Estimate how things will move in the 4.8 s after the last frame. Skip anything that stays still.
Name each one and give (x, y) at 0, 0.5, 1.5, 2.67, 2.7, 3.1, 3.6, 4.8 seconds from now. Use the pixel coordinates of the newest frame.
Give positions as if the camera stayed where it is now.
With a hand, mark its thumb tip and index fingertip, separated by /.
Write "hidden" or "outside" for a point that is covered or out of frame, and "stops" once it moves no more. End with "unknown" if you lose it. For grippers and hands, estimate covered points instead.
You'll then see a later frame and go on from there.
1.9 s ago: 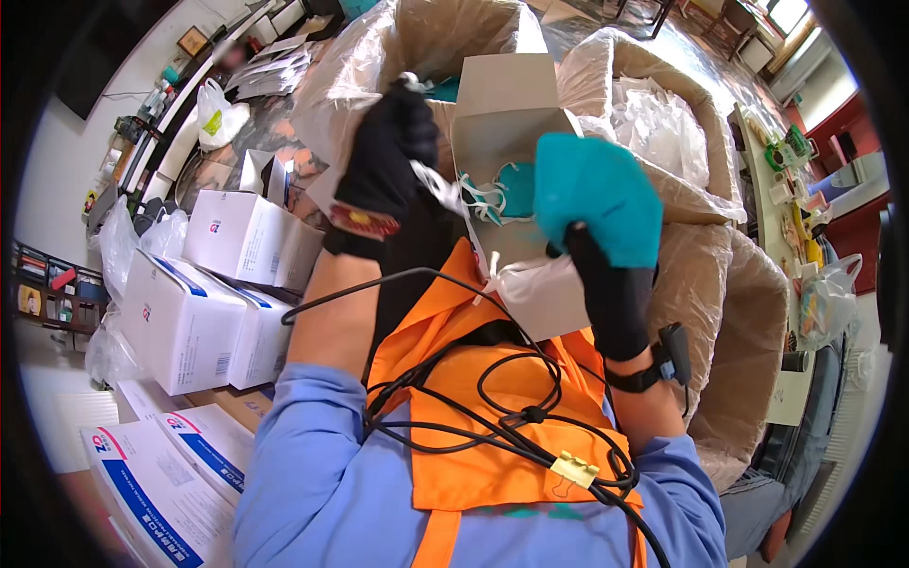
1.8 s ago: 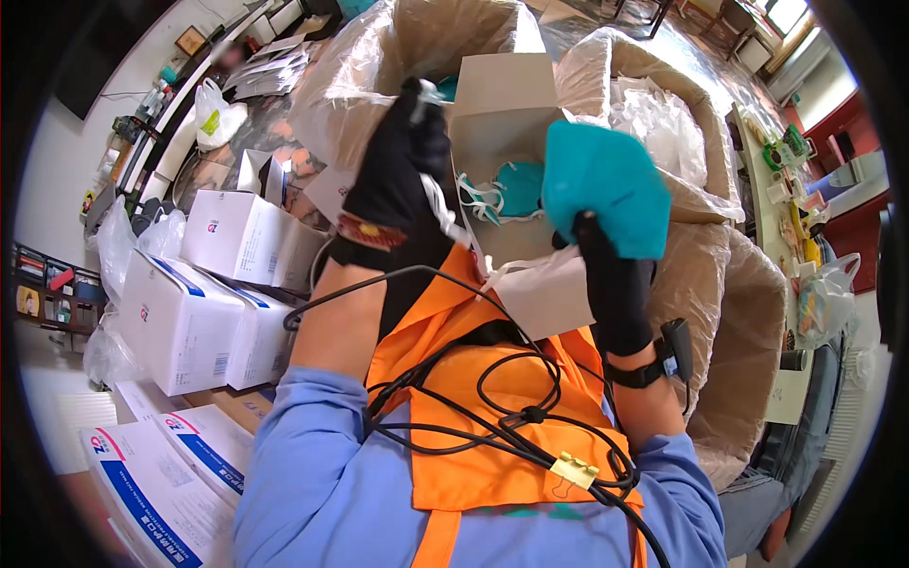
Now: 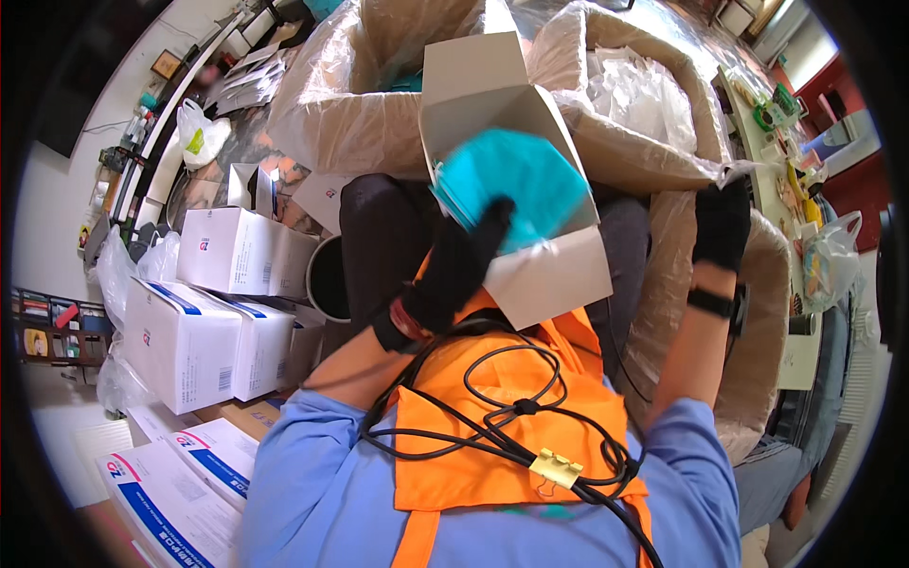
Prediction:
stack of teal face masks: (511, 187) (518, 135) (514, 206) hidden hidden hidden hidden hidden
bundle of white mask straps: hidden hidden hidden (532, 181) (535, 167) (553, 192) (553, 191) (528, 257)
left hand: (516, 216)/(508, 177) (516, 192)/(509, 143) (489, 216)/(485, 189) (546, 79)/(554, 93) (537, 80)/(546, 91) (554, 189)/(564, 167) (539, 206)/(541, 189) (472, 257)/(479, 259)
right hand: (705, 179)/(705, 165) (607, 174)/(599, 159) (707, 185)/(712, 171) (523, 161)/(509, 164) (537, 156)/(520, 159) (571, 155)/(551, 159) (576, 160)/(546, 160) (527, 274)/(520, 268)

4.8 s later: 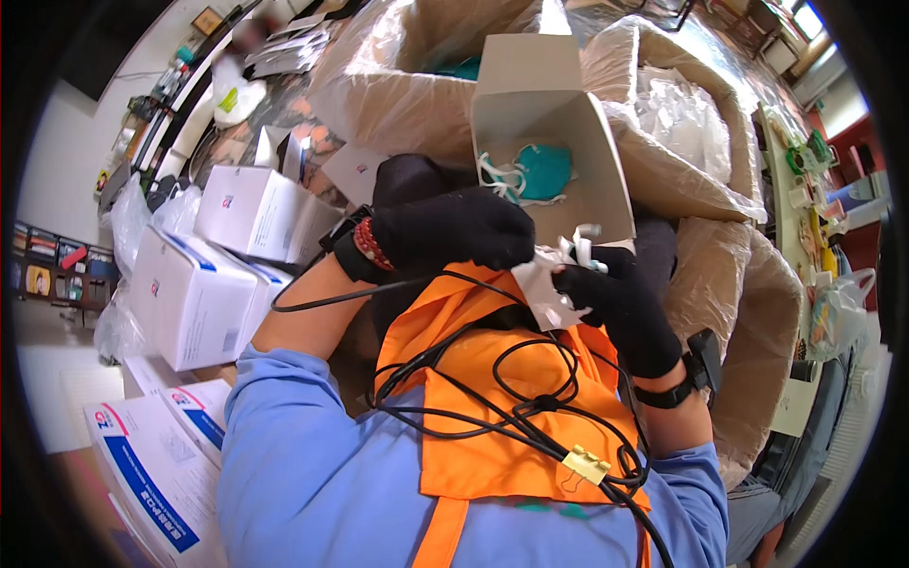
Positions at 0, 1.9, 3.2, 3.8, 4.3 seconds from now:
stack of teal face masks: (541, 172) (541, 172) (541, 172) (541, 172) (559, 184)
bundle of white mask straps: (571, 258) (647, 247) (763, 351) hidden hidden
left hand: (516, 250)/(521, 253) (573, 265)/(569, 277) (366, 227)/(359, 224) (517, 180)/(523, 168) (542, 179)/(550, 168)
right hand: (569, 276)/(561, 269) (666, 191)/(663, 186) (761, 362)/(776, 344) (734, 357)/(749, 349) (728, 328)/(741, 319)

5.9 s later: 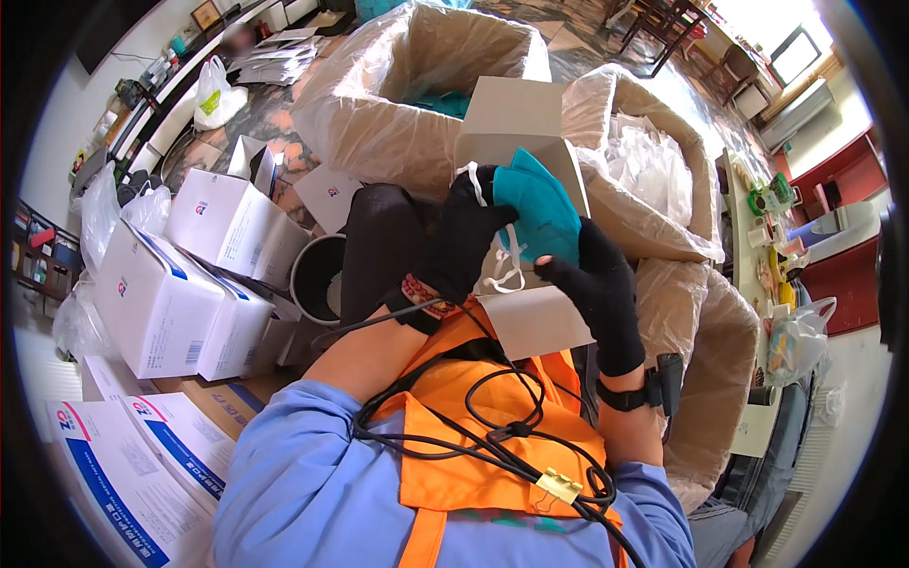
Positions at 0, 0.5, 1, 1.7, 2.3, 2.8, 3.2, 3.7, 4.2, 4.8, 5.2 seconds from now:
stack of teal face masks: (538, 207) (623, 196) (581, 206) (558, 246) (548, 312) (573, 256) (549, 203) (530, 219) (554, 288) (563, 209) (540, 222)
bundle of white mask straps: (501, 258) (558, 224) (518, 267) (487, 258) (294, 77) (419, 160) (547, 264) (511, 291) (688, 255) (552, 279) (583, 304)
left hand: (515, 217)/(512, 180) (453, 177)/(430, 143) (559, 221)/(566, 221) (493, 167)/(489, 182) (343, 81)/(335, 94) (540, 261)/(548, 267) (540, 199)/(527, 225) (516, 220)/(512, 217) (539, 272)/(538, 266) (548, 199)/(538, 211) (527, 221)/(521, 231)
right hand: (549, 249)/(556, 237) (648, 220)/(654, 216) (608, 244)/(603, 219) (509, 266)/(513, 250) (531, 324)/(530, 312) (574, 276)/(558, 275) (545, 282)/(565, 260) (540, 291)/(536, 278) (678, 266)/(682, 255) (565, 278)/(558, 263) (624, 282)/(627, 256)

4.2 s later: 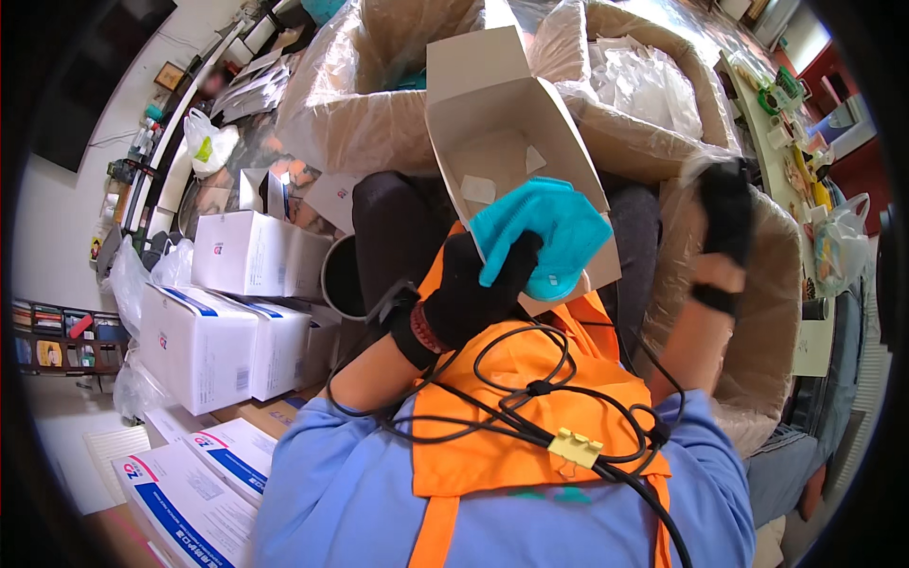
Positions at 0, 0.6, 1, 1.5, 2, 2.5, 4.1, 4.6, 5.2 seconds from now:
stack of teal face masks: (541, 236) (517, 152) (506, 171) (391, 5) hidden hidden hidden hidden hidden
bundle of white mask straps: (699, 168) (554, 225) (590, 244) (587, 228) (606, 167) (559, 157) (641, 245) (636, 190) (629, 192)
left hand: (527, 222)/(527, 216) (510, 145)/(510, 160) (499, 174)/(500, 184) outside/(386, 17) (444, 28)/(459, 32) (532, 130)/(546, 118) (358, 196)/(358, 207) (348, 261)/(346, 246) (607, 239)/(618, 230)
right hand: (691, 182)/(693, 169) (559, 222)/(547, 207) (625, 211)/(621, 182) (585, 249)/(582, 226) (590, 180)/(582, 147) (579, 133)/(561, 139) (644, 244)/(639, 236) (676, 133)/(665, 110) (683, 121)/(669, 118)

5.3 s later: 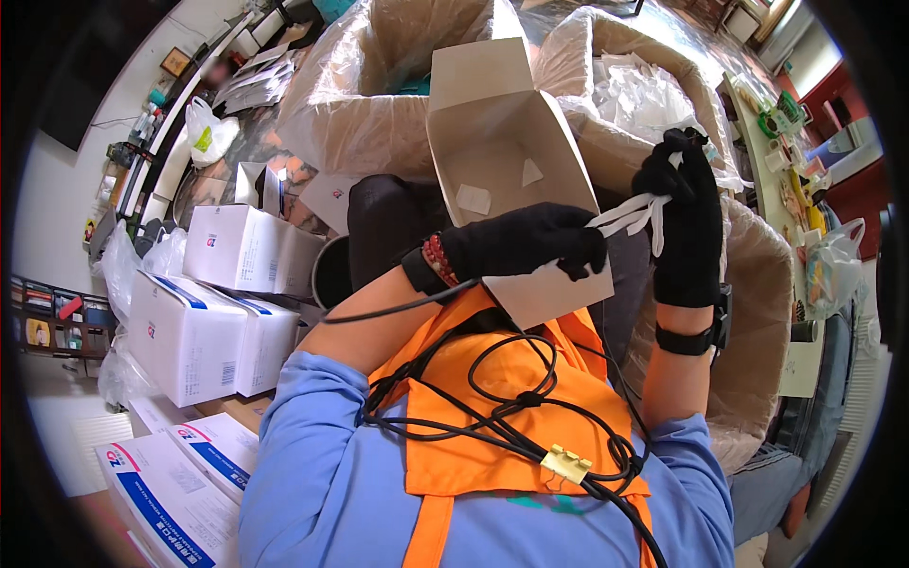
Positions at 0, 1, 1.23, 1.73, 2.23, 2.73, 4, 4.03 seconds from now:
white cardboard mask box with open lid: (511, 177) (511, 177) (511, 177) (511, 177) (511, 177) (530, 166) (575, 122) (572, 127)
bundle of white mask straps: (635, 214) (556, 312) (567, 348) hidden hidden hidden hidden hidden
left hand: (594, 253)/(599, 260) (524, 303)/(523, 294) (514, 350)/(516, 346) (322, 257)/(324, 254) (367, 215)/(352, 188) (504, 239)/(501, 232) (484, 188)/(465, 130) (474, 204)/(457, 150)
right hand: (691, 160)/(681, 140) (534, 321)/(528, 298) (531, 359)/(534, 365) (797, 299)/(807, 285) (725, 369)/(730, 359) (753, 348)/(758, 342) (623, 181)/(621, 175) (623, 182)/(622, 174)

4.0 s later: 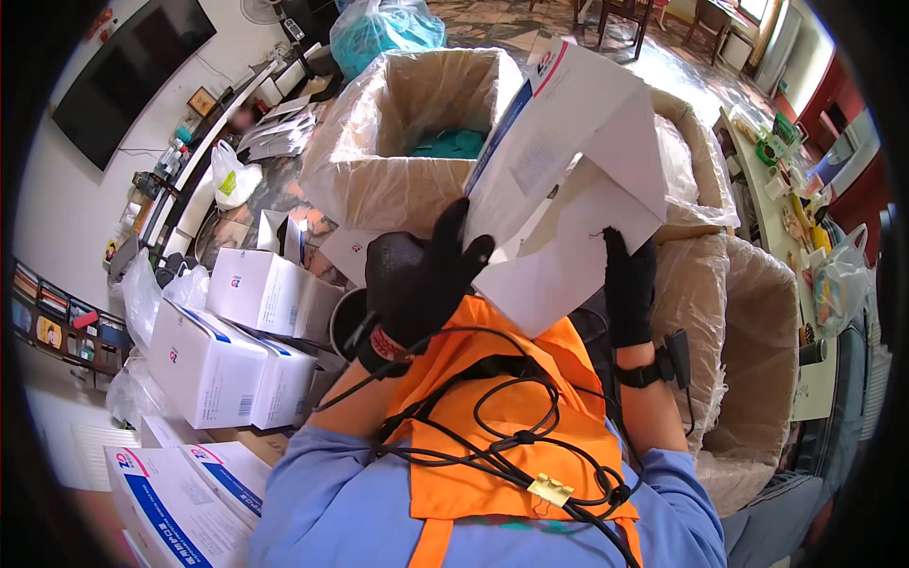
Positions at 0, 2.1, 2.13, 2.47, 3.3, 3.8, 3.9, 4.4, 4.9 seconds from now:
white cardboard mask box with open lid: (562, 186) (236, 182) (238, 182) (232, 193) (297, 215) (297, 215) (297, 215) (297, 215) hidden
closed white cardboard mask box: (256, 290) (256, 290) (256, 290) (256, 290) (256, 290) (256, 290) (256, 290) (240, 288) (268, 254)
left hand: (476, 260)/(462, 212) (270, 195)/(254, 213) (274, 195)/(258, 213) (266, 185)/(253, 204) (280, 255)/(269, 254) (284, 249)/(271, 254) (285, 251)/(271, 253) (285, 252)/(275, 262) (227, 227)/(230, 213)
right hand: (613, 232)/(614, 225) (540, 241)/(525, 252) (541, 246)/(527, 257) (549, 289)/(542, 295) (534, 311)/(525, 299) (536, 299)/(531, 298) (530, 303)/(531, 299) (533, 300)/(531, 301) (527, 265)/(518, 269)

